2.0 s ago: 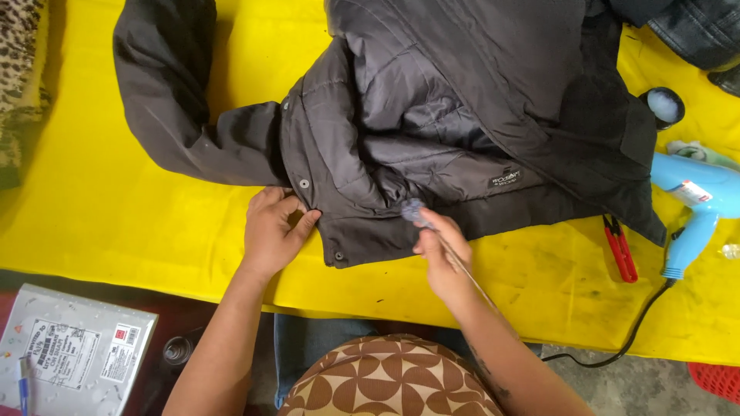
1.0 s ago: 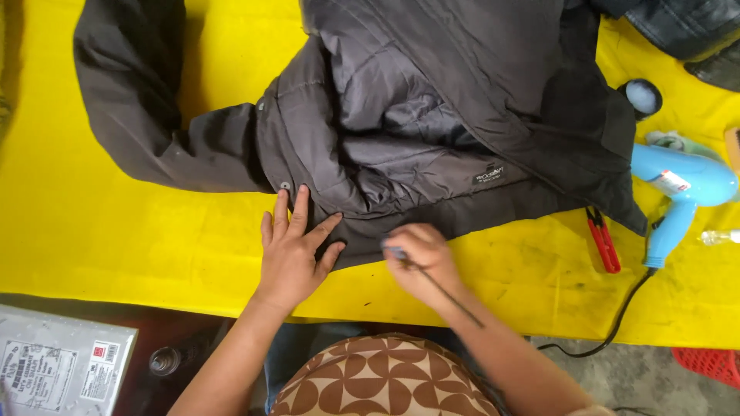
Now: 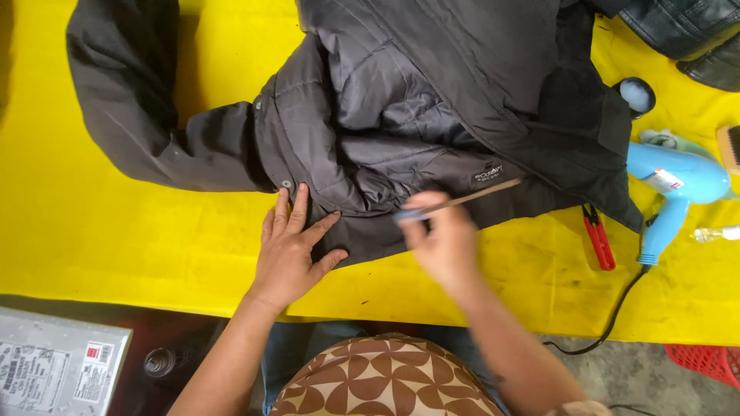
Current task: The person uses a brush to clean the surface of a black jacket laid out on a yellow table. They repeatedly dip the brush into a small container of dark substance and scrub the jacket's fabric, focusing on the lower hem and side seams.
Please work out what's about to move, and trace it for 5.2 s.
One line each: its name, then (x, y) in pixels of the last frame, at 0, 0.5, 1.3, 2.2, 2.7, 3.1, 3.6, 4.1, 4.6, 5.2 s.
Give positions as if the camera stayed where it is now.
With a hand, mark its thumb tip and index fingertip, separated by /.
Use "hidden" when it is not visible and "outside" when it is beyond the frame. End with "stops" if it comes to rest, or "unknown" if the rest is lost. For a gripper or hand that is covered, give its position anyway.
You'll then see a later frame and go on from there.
thin wooden brush with blue tip: (453, 202) (492, 199) (422, 243) (525, 227) outside (696, 89) (688, 91) (708, 98) outside (551, 144)
left hand: (345, 253)/(339, 216) (344, 255)/(341, 217) (343, 256)/(343, 222) (382, 245)/(392, 233) (387, 241)/(391, 220) (385, 241)/(389, 220) (386, 241)/(388, 221) (386, 242)/(388, 221) (389, 241)/(389, 221) (354, 217)/(361, 214)
right hand: (403, 223)/(407, 208) (441, 218)/(450, 210) (387, 258)/(393, 250) (461, 233)/(472, 228) (700, 89)/(692, 92) (652, 86)/(651, 89) (649, 90)/(653, 103) (655, 88)/(655, 110) (725, 73)/(706, 79) (526, 141)/(511, 159)

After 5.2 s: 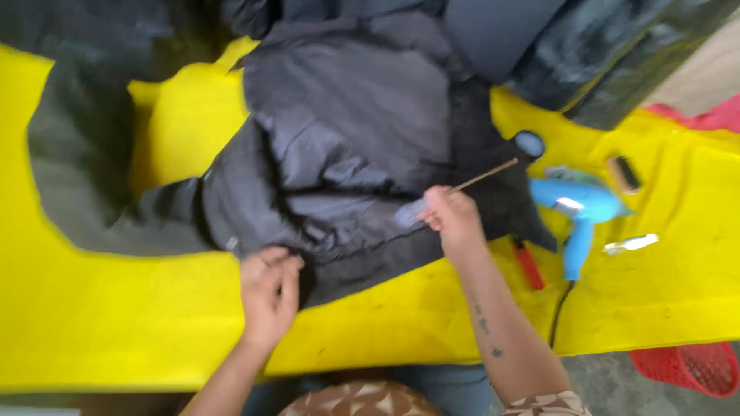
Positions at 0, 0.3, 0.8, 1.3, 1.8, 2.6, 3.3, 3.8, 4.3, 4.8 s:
thin wooden brush with blue tip: (457, 188) (370, 252) (351, 256) (309, 257) (344, 252) (425, 269) (457, 251) (397, 250) (349, 268) (403, 253)
black padded jacket: (353, 156) (353, 156) (353, 156) (353, 156) (353, 156) (353, 156) (353, 156) (348, 173) (367, 181) (365, 181)
left hand: (294, 271)/(301, 266) (278, 280)/(277, 267) (288, 318)/(281, 293) (267, 305)/(264, 278) (276, 305)/(278, 279) (286, 311)/(284, 278) (286, 313)/(282, 289) (288, 318)/(285, 307) (314, 318)/(312, 319) (314, 318)/(312, 318)
right hand: (436, 188)/(429, 204) (332, 275)/(335, 277) (313, 283)/(315, 279) (286, 276)/(284, 272) (319, 289)/(323, 282) (376, 286)/(382, 280) (405, 278)/(413, 273) (355, 280)/(362, 275) (312, 299)/(321, 285) (348, 282)/(359, 273)

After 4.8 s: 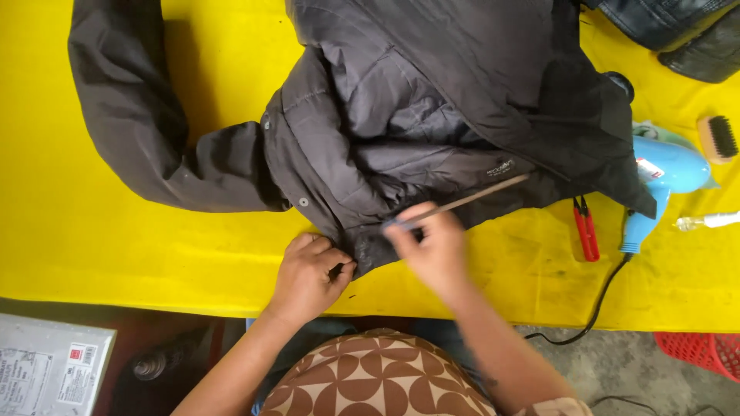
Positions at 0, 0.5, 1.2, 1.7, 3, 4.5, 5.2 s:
thin wooden brush with blue tip: (453, 205) (475, 187) (399, 211) (430, 202) (398, 238) (404, 259) (396, 250)
left hand: (350, 263)/(348, 263) (358, 263)/(358, 252) (362, 268)/(363, 212) (363, 271)/(362, 211) (354, 264)/(339, 221) stops
right hand: (388, 230)/(401, 221) (423, 209)/(439, 206) (357, 235)/(368, 224) (371, 231)/(383, 222) (364, 246)/(375, 242) (365, 267)/(370, 258) (357, 253)/(365, 249)

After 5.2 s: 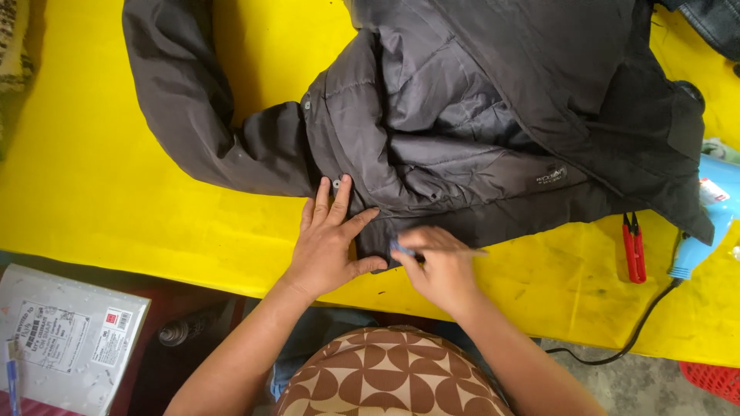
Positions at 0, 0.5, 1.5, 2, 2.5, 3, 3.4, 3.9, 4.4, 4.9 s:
thin wooden brush with blue tip: (432, 251) (424, 258) (421, 236) (388, 230) (385, 224) (384, 221) (384, 237) (387, 242) (393, 251) (399, 257)
left hand: (386, 265)/(375, 211) (387, 265)/(376, 211) (380, 263)/(363, 216) (380, 269)/(359, 206) stops
right hand: (392, 250)/(400, 247) (386, 261)/(393, 257) (372, 247)/(376, 239) (352, 231)/(358, 226) (351, 230)/(357, 225) (351, 226)/(354, 221) (353, 241)/(356, 236) (356, 242)/(357, 239) (358, 249)/(361, 244) (361, 253)/(364, 250)

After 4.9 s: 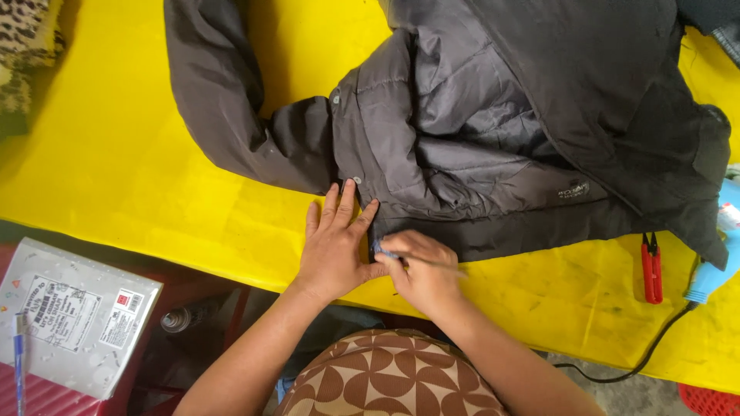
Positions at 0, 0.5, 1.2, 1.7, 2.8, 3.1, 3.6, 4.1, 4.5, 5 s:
thin wooden brush with blue tip: (416, 259) (418, 272) (424, 255) (483, 217) (536, 234) (458, 253) (551, 233) (531, 246) (436, 240) (515, 232)
left hand: (393, 269)/(376, 202) (389, 269)/(375, 203) (399, 269)/(376, 201) (405, 277)/(390, 214) (393, 254)/(406, 241) stops
right hand: (378, 252)/(381, 249) (380, 259)/(383, 256) (386, 254)/(390, 249) (412, 249)/(417, 234) (466, 236)/(478, 233) (427, 245)/(432, 248) (485, 237)/(495, 236) (475, 250)/(485, 246) (404, 255)/(411, 252) (440, 251)/(450, 246)

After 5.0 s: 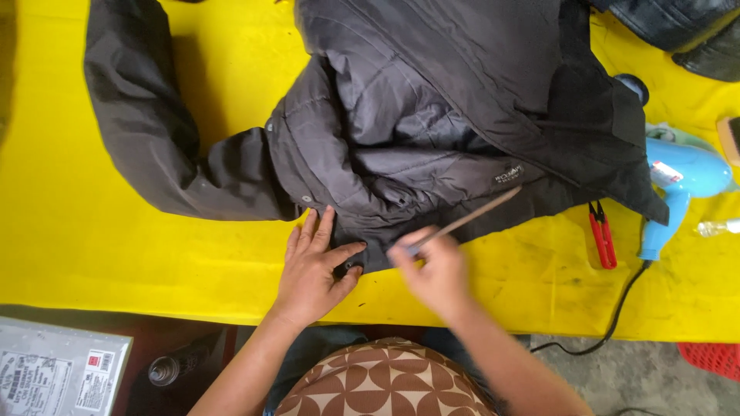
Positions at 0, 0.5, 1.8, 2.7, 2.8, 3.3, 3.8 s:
thin wooden brush with blue tip: (459, 222) (400, 253) (460, 216) (462, 215) (462, 215) (462, 213) (459, 227)
right hand: (394, 252)/(402, 246) (362, 271)/(369, 264) (409, 244)/(423, 238) (410, 244)/(425, 238) (409, 244)/(424, 238) (407, 246)/(422, 241) (414, 250)/(425, 247)

